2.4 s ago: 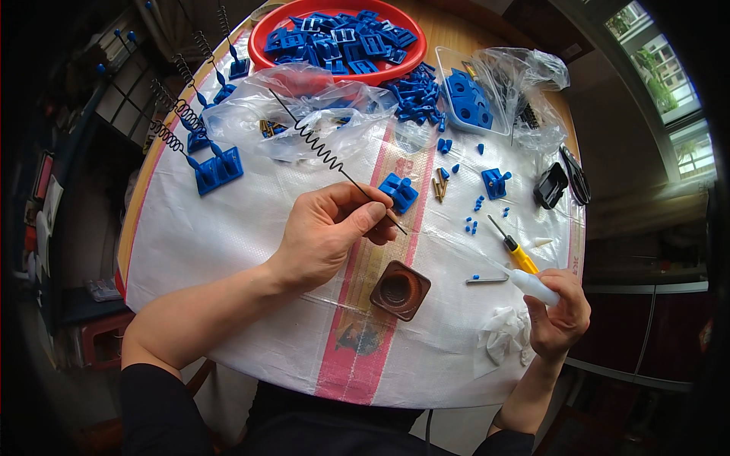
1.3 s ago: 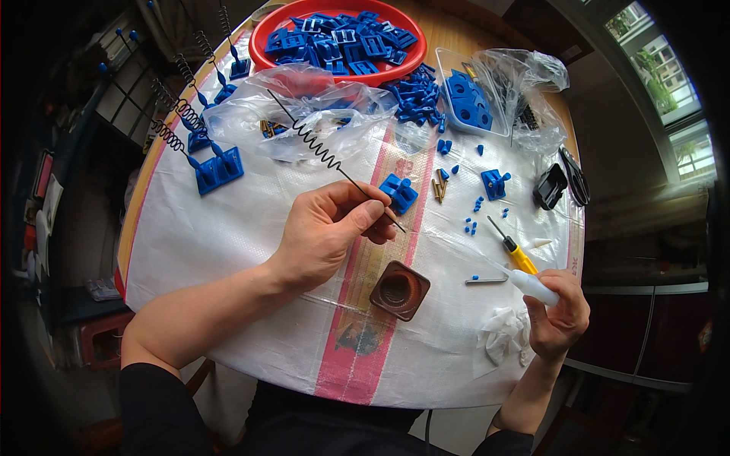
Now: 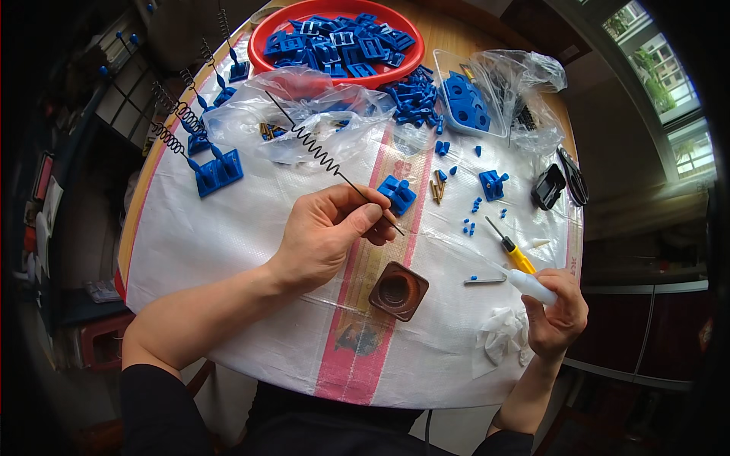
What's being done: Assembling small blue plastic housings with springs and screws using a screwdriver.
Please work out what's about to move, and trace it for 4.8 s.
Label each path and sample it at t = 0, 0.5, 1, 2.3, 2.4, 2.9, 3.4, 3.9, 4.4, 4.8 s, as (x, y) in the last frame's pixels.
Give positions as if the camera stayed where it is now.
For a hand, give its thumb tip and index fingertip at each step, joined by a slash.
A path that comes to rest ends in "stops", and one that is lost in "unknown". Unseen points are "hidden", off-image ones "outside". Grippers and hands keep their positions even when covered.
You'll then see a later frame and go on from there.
white glue bottle with thin nozzle: (529, 285) (530, 286) hidden (531, 285) (534, 285) (583, 260) (586, 261) (587, 251) (577, 239) (564, 239)

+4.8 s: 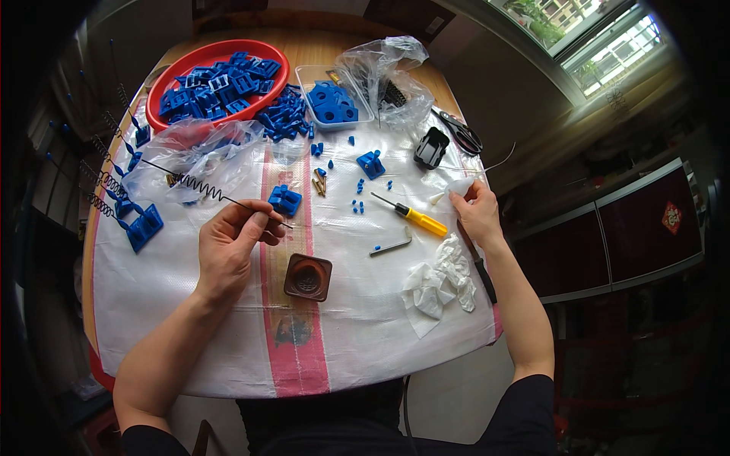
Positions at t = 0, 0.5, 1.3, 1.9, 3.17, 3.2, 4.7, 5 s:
tiny blue plastic end cap: (378, 247) (378, 247) (378, 247) hidden (310, 243) stops
left hand: (261, 214)/(271, 209) (264, 213)/(273, 208) (265, 214)/(275, 209) (272, 221)/(282, 211) (272, 235)/(284, 218) stops
right hand: (453, 194)/(460, 194) (454, 194)/(459, 192) (399, 248)/(399, 242) (375, 249)/(378, 243) (319, 244)/(309, 237) stops

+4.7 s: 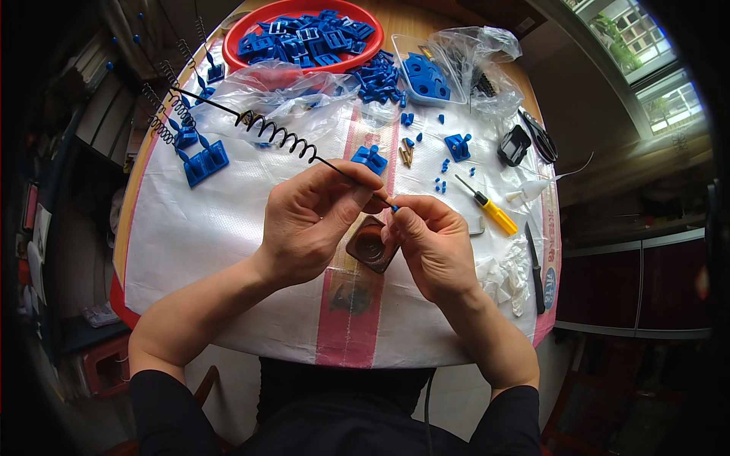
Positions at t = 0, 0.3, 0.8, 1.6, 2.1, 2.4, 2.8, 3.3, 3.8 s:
black coiled wire antenna: (289, 141) (290, 144) (290, 146) (290, 155) (288, 147) (296, 136) (297, 146) (275, 147) (281, 160)
left hand: (362, 195)/(376, 180) (363, 198)/(377, 182) (365, 198)/(379, 184) (368, 203)/(385, 194) (363, 195)/(377, 184) (362, 191)/(375, 179) (364, 199)/(378, 188) (356, 190)/(369, 179) (359, 201)/(374, 191)
right hand: (404, 213)/(391, 200) (404, 211)/(391, 201) (403, 211)/(391, 201) (406, 212)/(391, 204) (408, 211)/(393, 197) (408, 211)/(394, 201) (404, 212)/(391, 207) (424, 218)/(415, 214) (516, 289)/(523, 287)

